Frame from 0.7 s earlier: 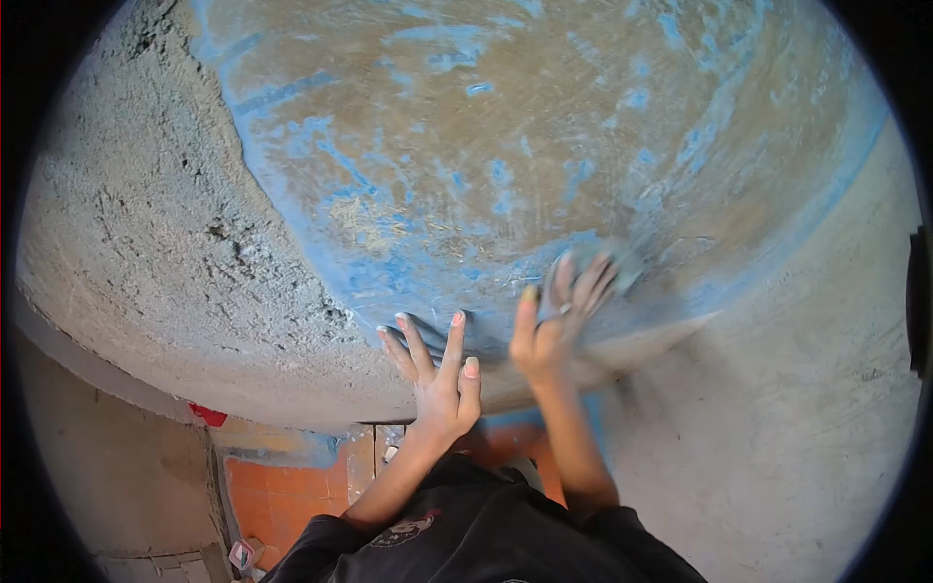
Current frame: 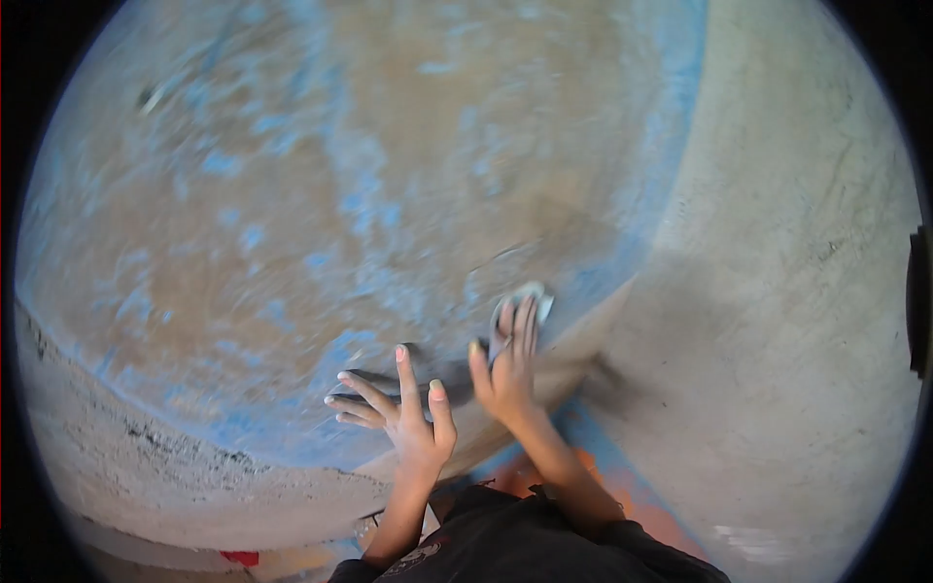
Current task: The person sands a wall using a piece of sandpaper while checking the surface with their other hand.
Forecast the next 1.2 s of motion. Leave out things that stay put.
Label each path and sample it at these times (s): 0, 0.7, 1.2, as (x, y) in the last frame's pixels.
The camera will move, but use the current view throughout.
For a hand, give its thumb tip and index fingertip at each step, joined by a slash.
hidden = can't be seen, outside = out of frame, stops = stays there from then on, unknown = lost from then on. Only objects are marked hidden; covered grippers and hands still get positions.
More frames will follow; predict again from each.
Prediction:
folded gray-green sandpaper: (520, 313) (636, 217) (614, 216)
left hand: (433, 388)/(397, 352) (573, 287)/(550, 254) (555, 303)/(543, 273)
right hand: (472, 347)/(504, 301) (605, 247)/(620, 210) (594, 248)/(610, 194)

